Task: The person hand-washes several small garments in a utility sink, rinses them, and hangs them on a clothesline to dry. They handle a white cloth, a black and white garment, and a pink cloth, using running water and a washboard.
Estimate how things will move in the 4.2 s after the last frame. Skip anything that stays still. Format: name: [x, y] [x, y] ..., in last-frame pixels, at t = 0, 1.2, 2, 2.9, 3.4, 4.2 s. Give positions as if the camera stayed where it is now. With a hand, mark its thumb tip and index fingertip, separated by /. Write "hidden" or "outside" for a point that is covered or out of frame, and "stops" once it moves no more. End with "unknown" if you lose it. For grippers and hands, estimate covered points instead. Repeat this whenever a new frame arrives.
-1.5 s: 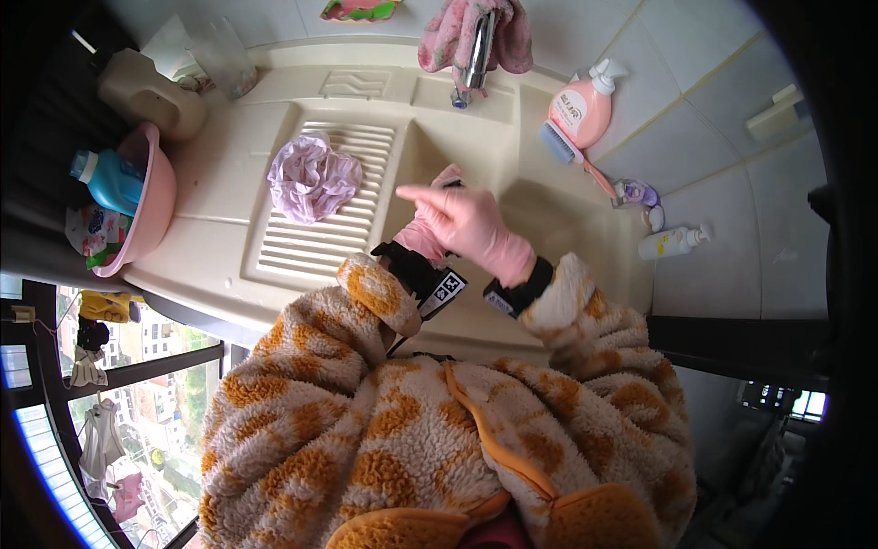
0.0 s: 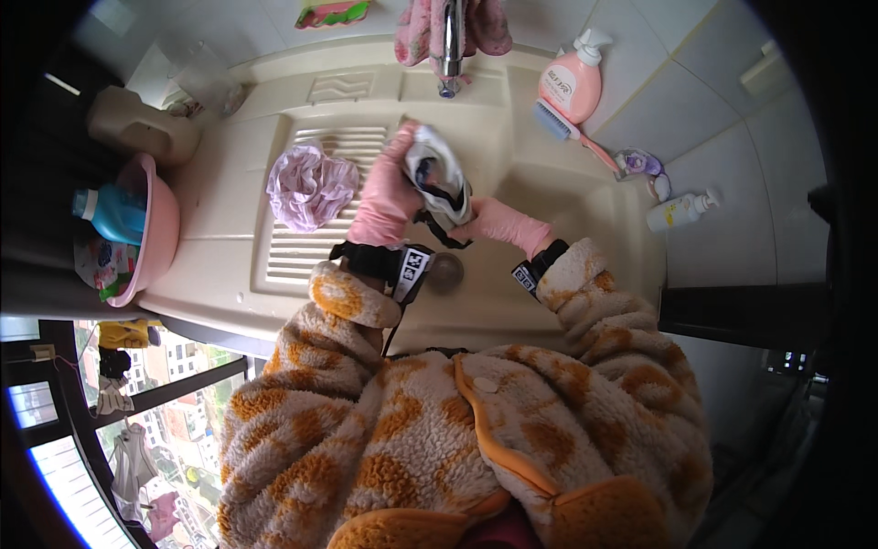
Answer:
white underwear with black trim: [439, 181] [433, 182] [424, 164] [453, 202] [435, 171] hidden
left hand: [400, 135]/[414, 136] [430, 154]/[448, 154] [403, 140]/[436, 142] [423, 151]/[451, 154] [403, 124]/[425, 129] [424, 146]/[437, 142]
right hand: [459, 220]/[450, 213] [424, 173]/[431, 169] [410, 170]/[417, 164] [427, 154]/[442, 161] [450, 172]/[452, 155] [424, 163]/[435, 162]

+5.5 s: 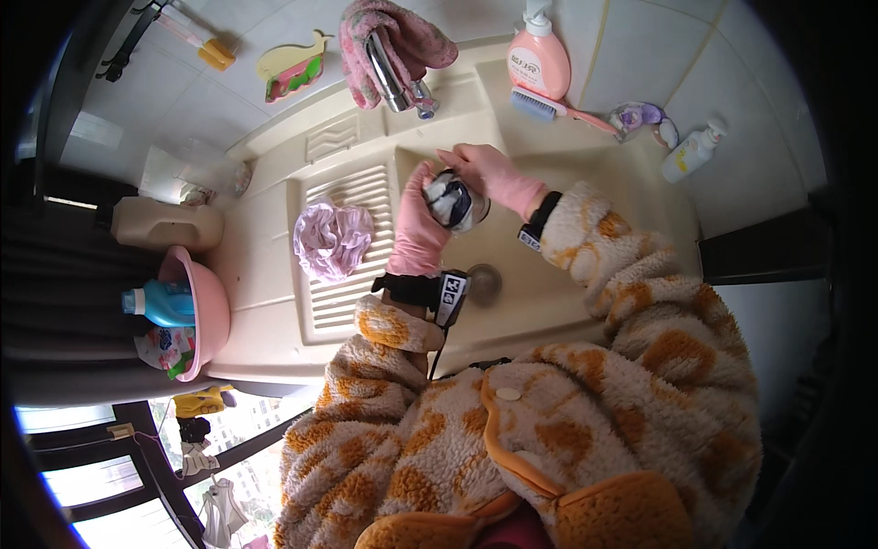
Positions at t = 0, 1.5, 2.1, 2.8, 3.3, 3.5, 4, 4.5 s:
white underwear with black trim: [451, 199] [460, 175] [461, 171] [453, 204] [435, 205] [454, 207] [435, 186] [415, 180]
left hand: [418, 169]/[430, 168] [406, 179]/[423, 174] [416, 183]/[415, 178] [421, 176]/[437, 171] [415, 174]/[433, 162] [433, 174]/[450, 168] [405, 163]/[420, 163] [390, 165]/[403, 158]
right hand: [438, 157]/[454, 172] [471, 118]/[456, 141] [499, 134]/[482, 144] [426, 159]/[434, 165] [415, 199]/[425, 198] [422, 167]/[430, 169] [434, 129]/[438, 136] [416, 135]/[400, 122]

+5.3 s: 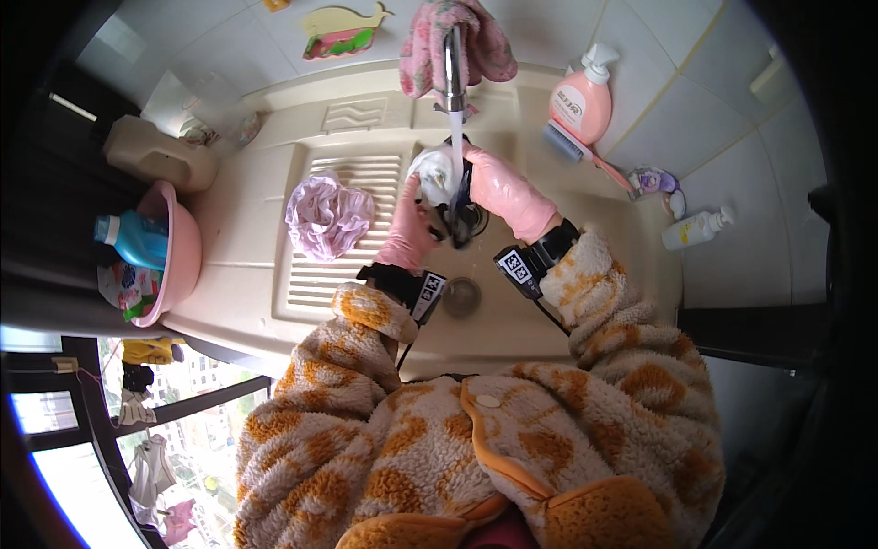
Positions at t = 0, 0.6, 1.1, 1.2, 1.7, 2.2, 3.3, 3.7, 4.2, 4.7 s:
white underwear with black trim: [446, 185] [453, 169] [457, 206] [465, 200] [468, 184] [451, 209] [488, 229] [471, 220] [483, 181] [471, 178]
left hand: [413, 177]/[438, 185] [439, 156]/[463, 158] [442, 171]/[435, 145] [455, 175]/[449, 149] [466, 195]/[447, 160] [466, 182]/[466, 170] [459, 169]/[480, 172] [451, 172]/[473, 179] [458, 188]/[443, 186] [415, 174]/[426, 173]
right hand: [459, 141]/[438, 150] [460, 177]/[459, 179] [481, 212]/[467, 205] [477, 197]/[463, 185] [487, 144]/[475, 153] [459, 197]/[457, 197] [453, 170]/[468, 182] [456, 161]/[463, 171] [490, 122]/[483, 146] [516, 131]/[505, 131]

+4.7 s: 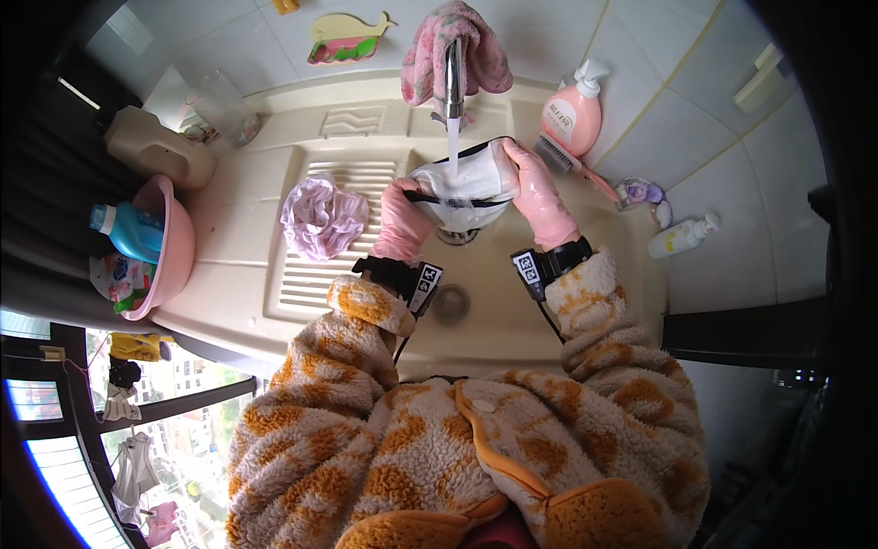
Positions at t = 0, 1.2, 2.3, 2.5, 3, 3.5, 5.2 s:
white underwear with black trim: [464, 185] [446, 202] [450, 189] [449, 193] [443, 208] [464, 200] [461, 187]
left hand: [410, 180]/[420, 178] [412, 171]/[433, 180] [431, 171]/[447, 166] [420, 174]/[424, 166] [432, 178]/[441, 166] [433, 182]/[454, 196] [374, 181]/[383, 172]
right hand: [509, 141]/[498, 141] [421, 226]/[414, 215] [465, 194]/[463, 198] [479, 179]/[469, 185] [414, 216]/[418, 208] [468, 155]/[464, 166] [559, 128]/[549, 126]

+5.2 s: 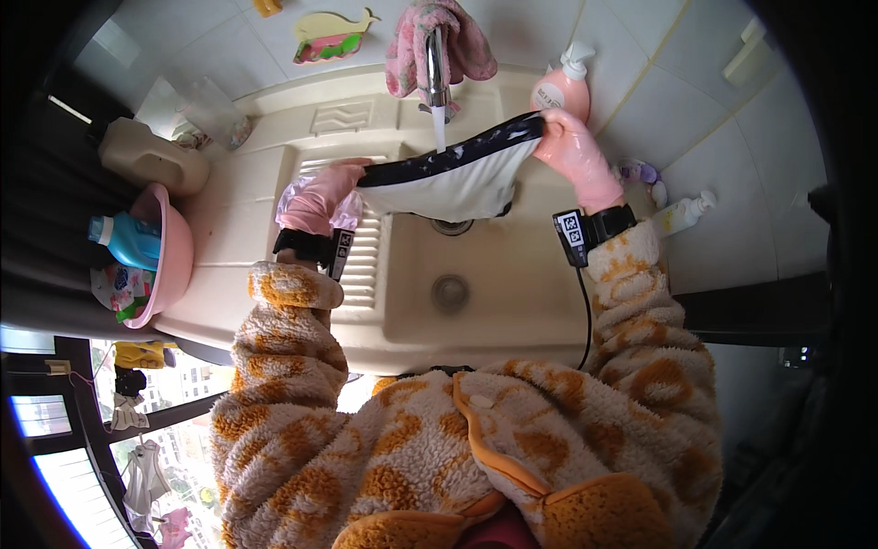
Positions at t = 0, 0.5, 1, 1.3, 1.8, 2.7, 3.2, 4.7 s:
white underwear with black trim: [453, 176] [447, 193] [447, 178] [450, 183] [450, 188] [434, 197] [470, 196] hidden
chrome faucet handle: [427, 109] [427, 109] [427, 109] [427, 109] [427, 109] [427, 109] [434, 102] [448, 103]
left hand: [366, 175]/[374, 166] [425, 180]/[440, 172] [438, 158]/[449, 160] [431, 159]/[449, 162] [444, 177]/[447, 161] [426, 170]/[427, 164] [446, 112]/[450, 100] [506, 156]/[507, 146]
right hand: [548, 111]/[537, 111] [456, 175]/[446, 167] [441, 190]/[454, 165] [453, 159]/[456, 163] [468, 155]/[461, 161] [442, 189]/[440, 180] [485, 181]/[468, 173] [485, 141]/[473, 154]

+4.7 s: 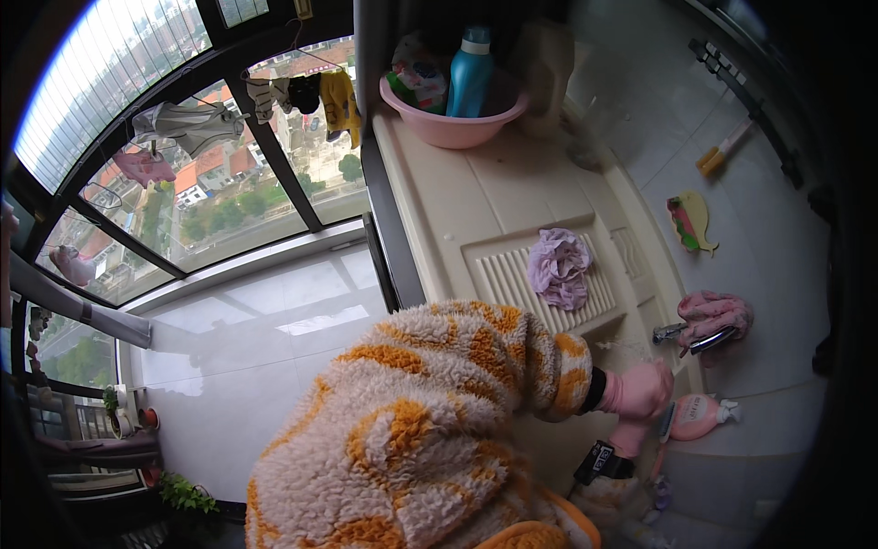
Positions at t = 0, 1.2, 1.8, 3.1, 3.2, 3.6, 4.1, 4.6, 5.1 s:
white underwear with black trim: hidden [629, 416] [615, 357] [529, 382] [445, 376] [203, 332] [117, 295] [130, 259] [117, 250]
left hand: [652, 398]/[659, 395] [584, 419]/[605, 429] [606, 356]/[635, 321] [424, 334]/[447, 338] [326, 322]/[351, 313] [188, 328]/[187, 314] [134, 320]/[158, 310] [124, 265]/[127, 251] [109, 280]/[110, 288]
right hand: [658, 379]/[648, 375] [650, 402]/[636, 396] [633, 393]/[626, 381] [648, 379]/[637, 366] [586, 336]/[568, 329] [216, 265]/[199, 273] [120, 257]/[116, 264] [126, 228]/[131, 234] [113, 203]/[113, 208]

